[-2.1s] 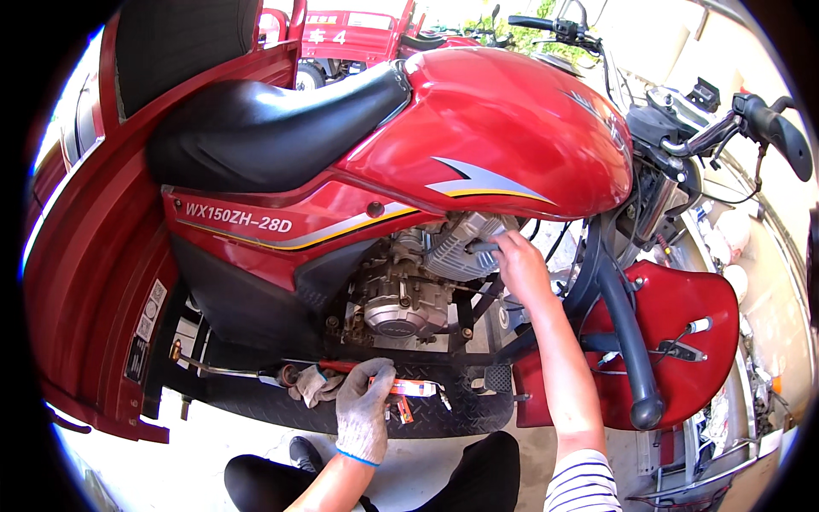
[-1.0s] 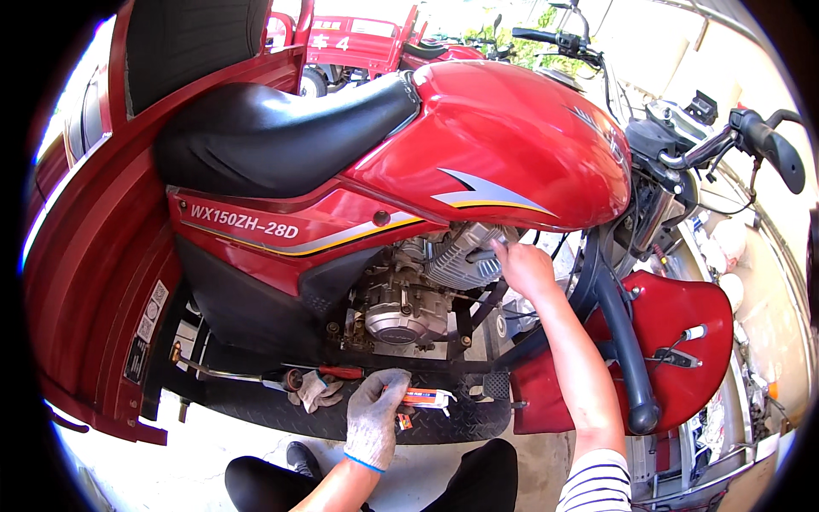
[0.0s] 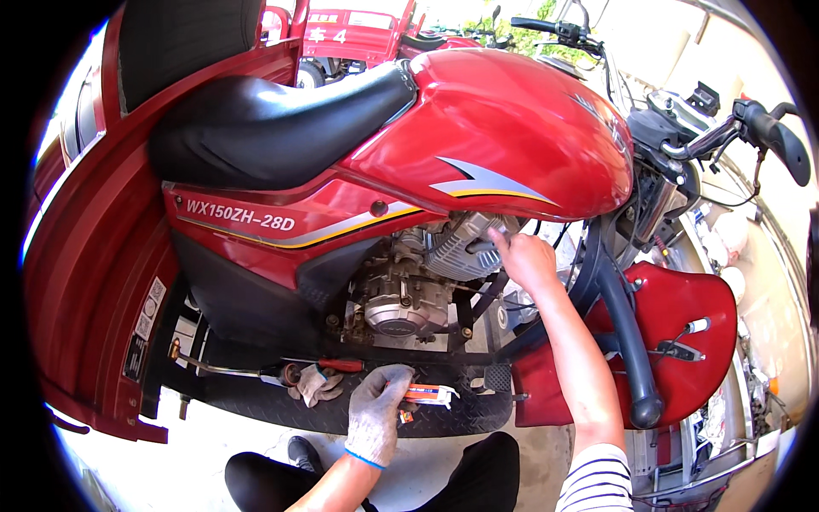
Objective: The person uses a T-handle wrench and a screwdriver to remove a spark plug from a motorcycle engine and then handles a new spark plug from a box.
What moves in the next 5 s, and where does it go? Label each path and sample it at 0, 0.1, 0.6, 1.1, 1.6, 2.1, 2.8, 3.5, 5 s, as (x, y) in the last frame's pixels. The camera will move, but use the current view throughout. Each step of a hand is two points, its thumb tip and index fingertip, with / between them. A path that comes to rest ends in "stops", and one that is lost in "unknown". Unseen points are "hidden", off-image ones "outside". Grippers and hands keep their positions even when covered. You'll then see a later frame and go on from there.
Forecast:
red-handled screwdriver: (333, 364) (333, 364) (333, 364) (333, 364) (333, 364) (335, 369) (521, 294) (516, 314) (511, 287)
left hand: (403, 373)/(410, 372) (408, 372)/(415, 371) (413, 376)/(418, 376) (442, 464)/(426, 454) (453, 459)/(433, 422) (437, 473)/(421, 458) (443, 469)/(428, 448) stops
right hand: (492, 242)/(508, 249) (494, 242)/(511, 251) (493, 243)/(511, 245) (495, 249)/(512, 244) (414, 305)/(424, 293) (350, 382)/(352, 367) (512, 300)/(517, 283) (511, 298)/(514, 295) (513, 263)/(507, 267)

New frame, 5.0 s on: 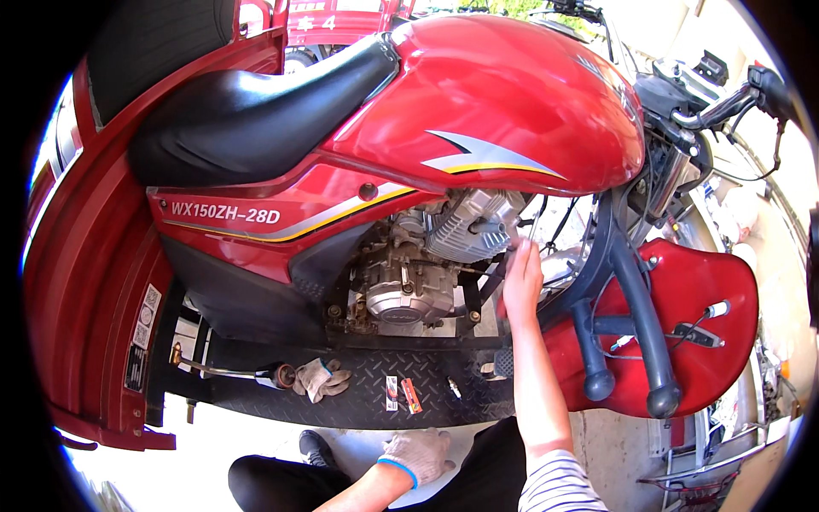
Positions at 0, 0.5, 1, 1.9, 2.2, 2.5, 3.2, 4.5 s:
red-handled screwdriver: (516, 269) (510, 284) (485, 285) (527, 257) (455, 268) (508, 286) (493, 293) (514, 284)
right hand: (518, 243)/(512, 247) (502, 247)/(502, 254) (497, 229)/(488, 248) (515, 221)/(513, 253) (507, 222)/(486, 233) (509, 224)/(497, 253) (501, 226)/(495, 257) (509, 225)/(499, 263)

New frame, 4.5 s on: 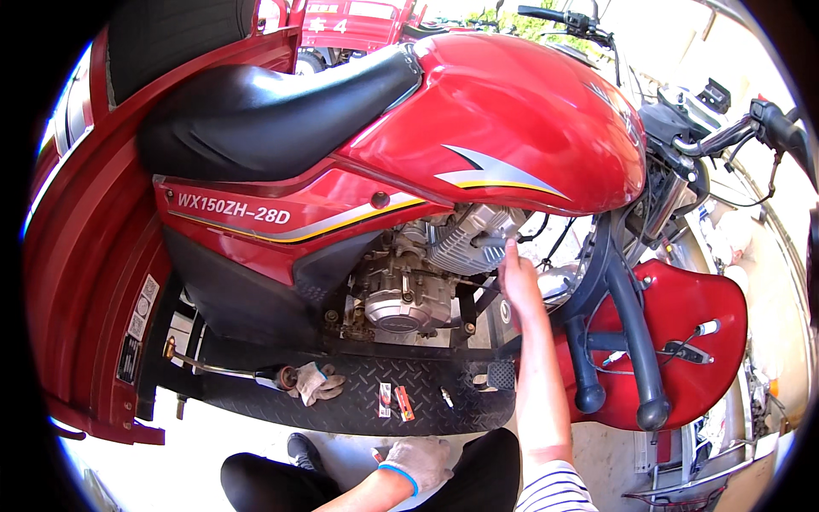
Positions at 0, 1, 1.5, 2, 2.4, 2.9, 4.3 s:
red-handled screwdriver: (514, 297) (556, 268) (529, 296) (502, 322) (481, 303) (469, 294) (499, 303)
right hand: (512, 239)/(499, 276) (496, 247)/(508, 233) (502, 239)/(512, 234) (506, 268)/(490, 284) (500, 246)/(486, 257) (508, 236)/(490, 251) (511, 238)/(503, 269)

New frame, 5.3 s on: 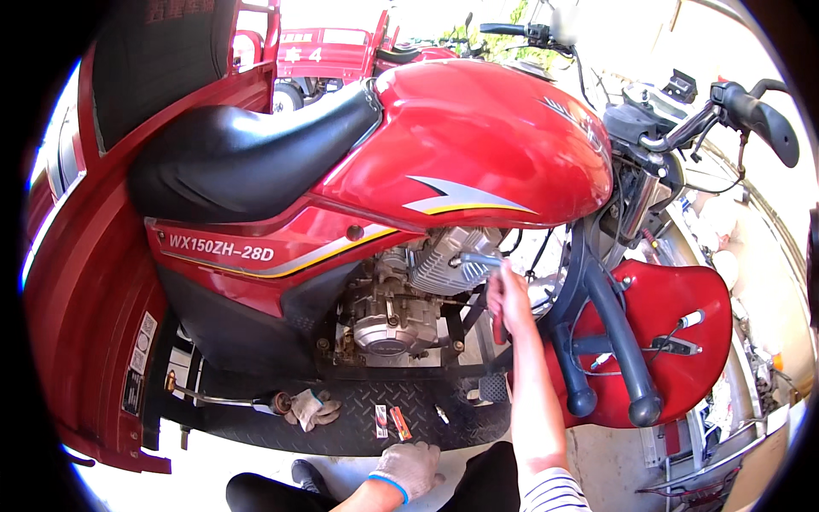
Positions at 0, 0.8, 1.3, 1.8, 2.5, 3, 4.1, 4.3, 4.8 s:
red-handled screwdriver: (499, 315) (449, 434) (448, 445) (447, 437) (430, 414) (353, 412) (402, 437) (399, 441) outside
metal spark plug socket wrench: (481, 260) (473, 444) (448, 446) (447, 437) (431, 413) (353, 378) (406, 440) hidden hidden
white and red spark plug box: (381, 421) (381, 421) (381, 421) (381, 421) (381, 421) (381, 421) (399, 408) (387, 410) hidden
dirty work glove: (312, 408) (312, 408) (312, 408) (312, 408) (312, 408) (312, 408) (312, 408) (312, 408) (348, 427)
black spark plug cap: (508, 251) (534, 243) (461, 261) (457, 260) (453, 258) (461, 266) hidden hidden hidden
left hand: (443, 477)/(427, 456) (461, 443)/(455, 432) (456, 457)/(458, 418) (453, 446)/(455, 412) (442, 424)/(447, 392) (360, 393)/(352, 368) (406, 413)/(411, 400) (402, 418)/(406, 410) outside
right hand: (508, 259)/(494, 286) (521, 264)/(523, 255) (468, 268)/(477, 260) (465, 267)/(477, 262) (457, 264)/(468, 261) (433, 409)/(435, 399) (400, 426)/(402, 397) (394, 419)/(391, 393) (358, 438)/(357, 430)

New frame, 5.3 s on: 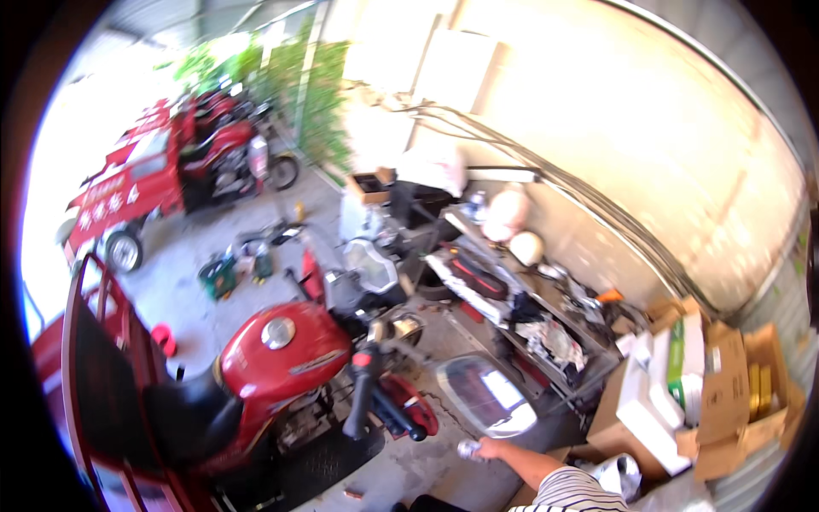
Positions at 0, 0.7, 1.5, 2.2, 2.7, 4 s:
red-handled screwdriver: hidden hidden hidden hidden (347, 253) (230, 226)
orange spark plug box: hidden hidden hidden hidden (347, 246) (231, 225)
dirty work glove: (468, 449) (498, 368) (451, 226) (439, 236) hidden hidden
left hand: outside (437, 381)/(431, 383) (440, 278)/(432, 280) (399, 272)/(385, 275) (356, 249)/(348, 253) (238, 223)/(235, 227)
right hand: (470, 455)/(477, 452) (499, 367)/(503, 375) (468, 227)/(471, 233) (524, 334)/(525, 338) (435, 271)/(437, 275) (281, 174)/(281, 177)

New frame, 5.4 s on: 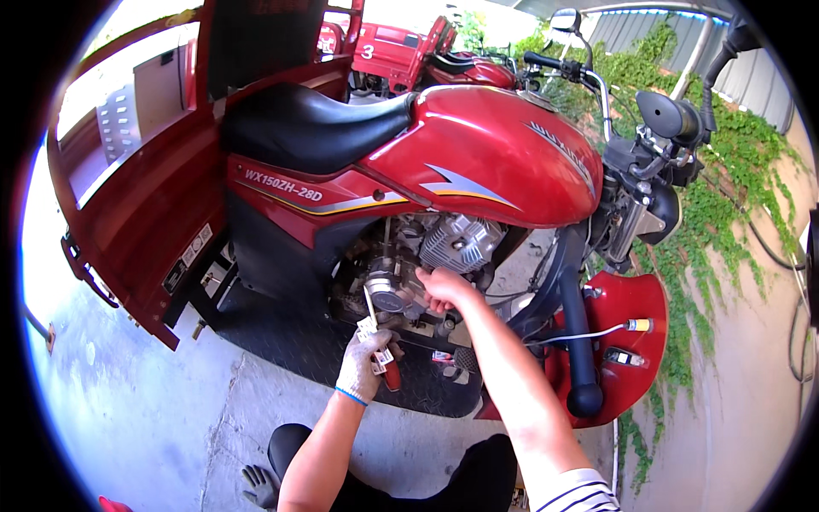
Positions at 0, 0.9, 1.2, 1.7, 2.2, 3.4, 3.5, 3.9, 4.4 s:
red-handled screwdriver: (383, 352) (447, 278) (428, 291) (475, 328) (412, 359) (431, 251) (428, 250) (424, 239) (461, 276)
white and red spark plug box: (369, 333) hidden hidden hidden (405, 343) hidden hidden hidden hidden
orange spark plug box: (381, 358) (456, 269) (455, 260) (475, 319) (414, 343) (436, 258) (433, 257) (435, 250) (461, 278)
left hand: (385, 334)/(387, 319) (459, 282)/(452, 271) (454, 279)/(448, 276) (485, 325)/(481, 323) (431, 353)/(422, 346) (425, 270)/(422, 253) (420, 268)/(421, 252) (417, 254)/(424, 239) (470, 287)/(465, 288)
right hand: (416, 266)/(425, 291) (467, 241)/(462, 241) (468, 239)/(464, 241) (466, 243)/(469, 245) (459, 241)/(466, 243) (468, 251)/(471, 246) (467, 254)/(470, 248) (466, 255)/(469, 248) (472, 259)/(469, 241)

